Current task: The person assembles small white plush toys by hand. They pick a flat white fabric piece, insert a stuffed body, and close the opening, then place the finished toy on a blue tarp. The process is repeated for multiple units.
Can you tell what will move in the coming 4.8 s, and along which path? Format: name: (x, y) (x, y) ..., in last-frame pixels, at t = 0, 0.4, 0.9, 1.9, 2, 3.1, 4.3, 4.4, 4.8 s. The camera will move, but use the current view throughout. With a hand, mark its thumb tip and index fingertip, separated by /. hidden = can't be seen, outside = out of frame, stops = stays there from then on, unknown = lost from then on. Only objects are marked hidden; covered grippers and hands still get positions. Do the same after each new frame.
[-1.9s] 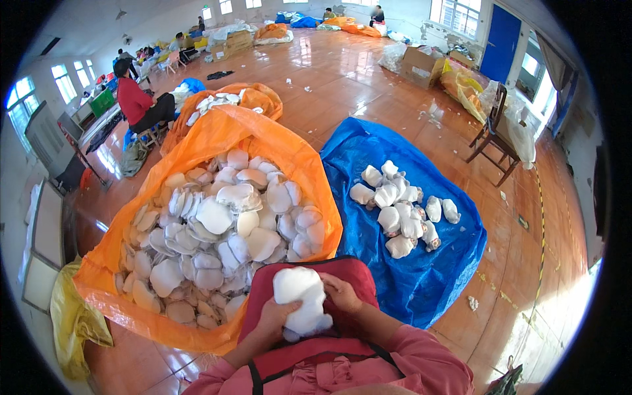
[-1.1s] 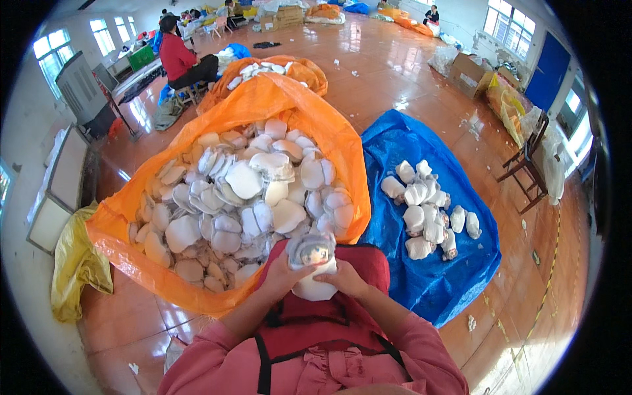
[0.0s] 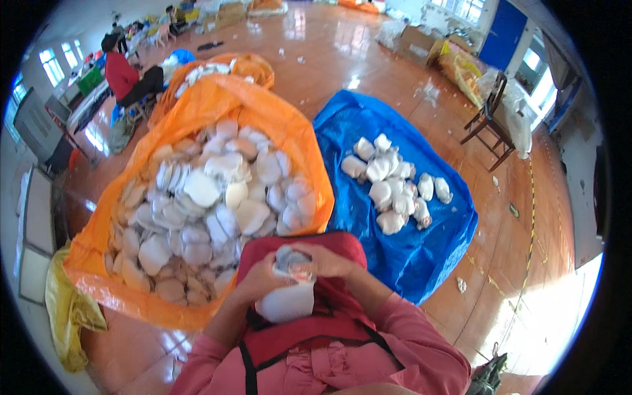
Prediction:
white plush doll with grey-eared head: (288, 286) (294, 287) (296, 286) (295, 260) (298, 267) (295, 264) (271, 247) (272, 247) (276, 250)
left hand: (297, 282)/(280, 254) (298, 281)/(296, 266) (300, 288)/(292, 280) (297, 261)/(280, 240) (300, 264)/(292, 248) (293, 257)/(289, 252) (249, 242)/(263, 232) (249, 243)/(261, 234) (254, 247)/(262, 238)
right hand: (293, 269)/(287, 249) (299, 258)/(293, 250) (302, 255)/(294, 254) (302, 258)/(297, 243) (306, 259)/(299, 247) (317, 250)/(304, 252) (304, 252)/(300, 245) stops

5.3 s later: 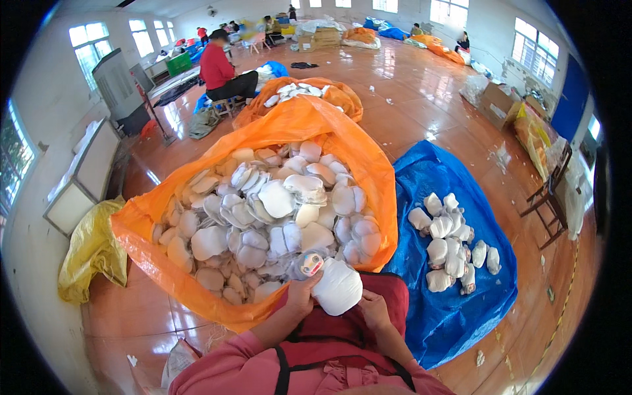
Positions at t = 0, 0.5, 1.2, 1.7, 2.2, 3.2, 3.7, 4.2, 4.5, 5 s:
white plush doll with grey-eared head: (331, 281) (328, 283) (333, 278) (341, 297) (346, 306) (352, 300) (345, 304) (346, 311) (345, 302) (346, 305)
left hand: (320, 273)/(319, 266) (317, 274)/(316, 273) (325, 273)/(325, 265) (341, 293)/(341, 281) (354, 303)/(351, 289) (355, 303)/(340, 281) (352, 300)/(344, 279) (351, 309)/(351, 298) (352, 305)/(346, 285) (350, 310)/(343, 295)
right hand: (355, 295)/(350, 294) (353, 299)/(351, 296) (372, 292)/(367, 285) (351, 315)/(351, 298) (353, 312)/(352, 299) (358, 304)/(359, 290) (355, 309)/(352, 296) (356, 307)/(352, 297) (361, 300)/(355, 288) (363, 293)/(355, 290)

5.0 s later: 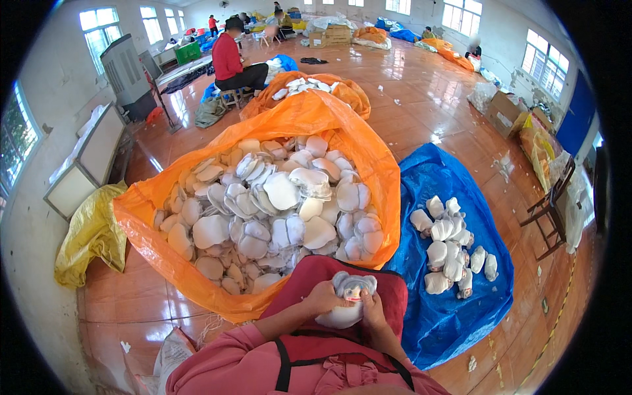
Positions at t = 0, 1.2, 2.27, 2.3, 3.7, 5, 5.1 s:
white plush doll with grey-eared head: (346, 300) (348, 304) (346, 303) (347, 302) (346, 292) (342, 284) (341, 284)
left hand: (349, 305)/(343, 290) (353, 312)/(355, 292) (342, 288)/(341, 290) (340, 288)/(340, 289) (347, 300)/(350, 284) (338, 278)/(339, 272) (337, 277)/(338, 272)
right hand: (363, 289)/(355, 286) (376, 291)/(357, 286) (367, 290)/(364, 279) (366, 290)/(363, 279) (363, 284)/(354, 280) (351, 305)/(349, 288) (349, 306)/(347, 290)

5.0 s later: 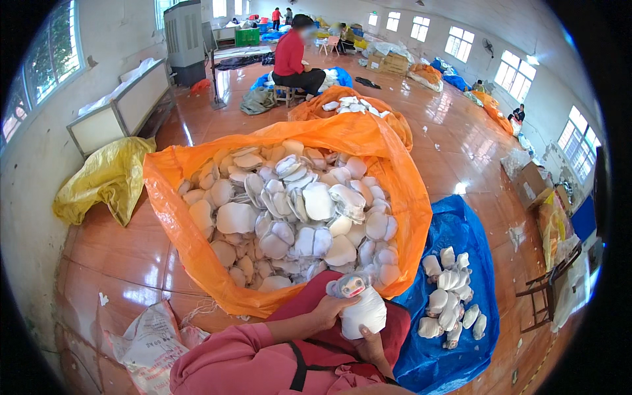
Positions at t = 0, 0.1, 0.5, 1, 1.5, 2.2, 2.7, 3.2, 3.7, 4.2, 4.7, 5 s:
white plush doll with grey-eared head: (358, 305) (358, 305) (359, 307) (360, 311) (358, 327) stops
left hand: (358, 299)/(358, 294) (357, 298)/(358, 293) (355, 298)/(355, 292) (364, 313)/(360, 300) (365, 326)/(370, 314) (366, 325)/(369, 315) (366, 325)/(369, 315) (367, 326)/(371, 315) stops
right hand: (363, 327)/(362, 311) (361, 328)/(360, 313) (360, 329)/(366, 313) (389, 326)/(383, 310) (371, 331)/(367, 317) (373, 330)/(369, 319) stops

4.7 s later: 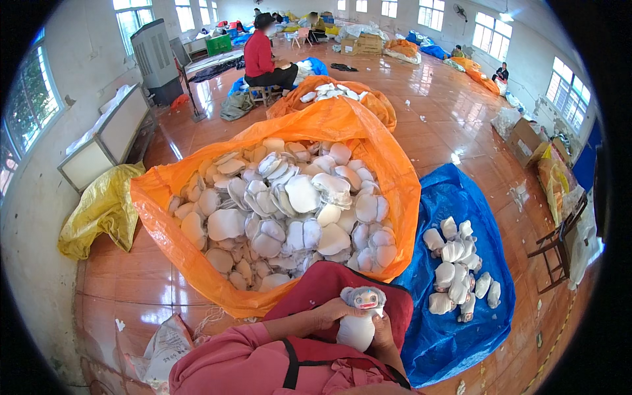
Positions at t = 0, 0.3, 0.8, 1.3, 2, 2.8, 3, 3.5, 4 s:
white plush doll with grey-eared head: (359, 317) (359, 317) (361, 320) (367, 306) (372, 304) (381, 303) (378, 305) (378, 306) (368, 311)

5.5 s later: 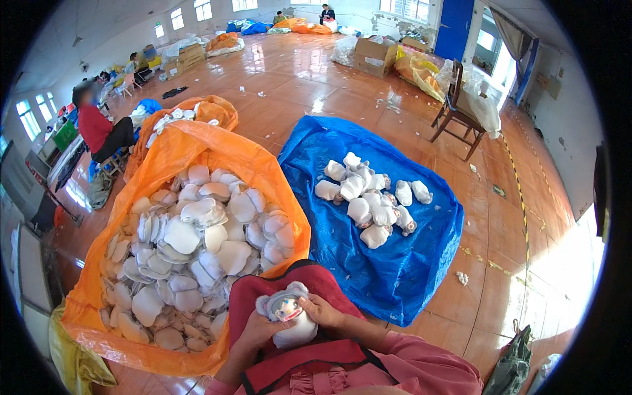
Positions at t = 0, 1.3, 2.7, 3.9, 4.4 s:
white plush doll with grey-eared head: (289, 316) (286, 302) hidden hidden hidden
flat white fabric piece: (218, 325) (218, 325) (218, 325) (224, 322) (167, 323)
left hand: (295, 323)/(288, 303) (269, 297)/(271, 287) (216, 338)/(213, 335) (230, 329)/(224, 331) (169, 323)/(168, 325)
right hand: (298, 300)/(286, 306) (308, 310)/(299, 296) (334, 284)/(330, 279) (327, 279)/(326, 276) (323, 280)/(321, 278)

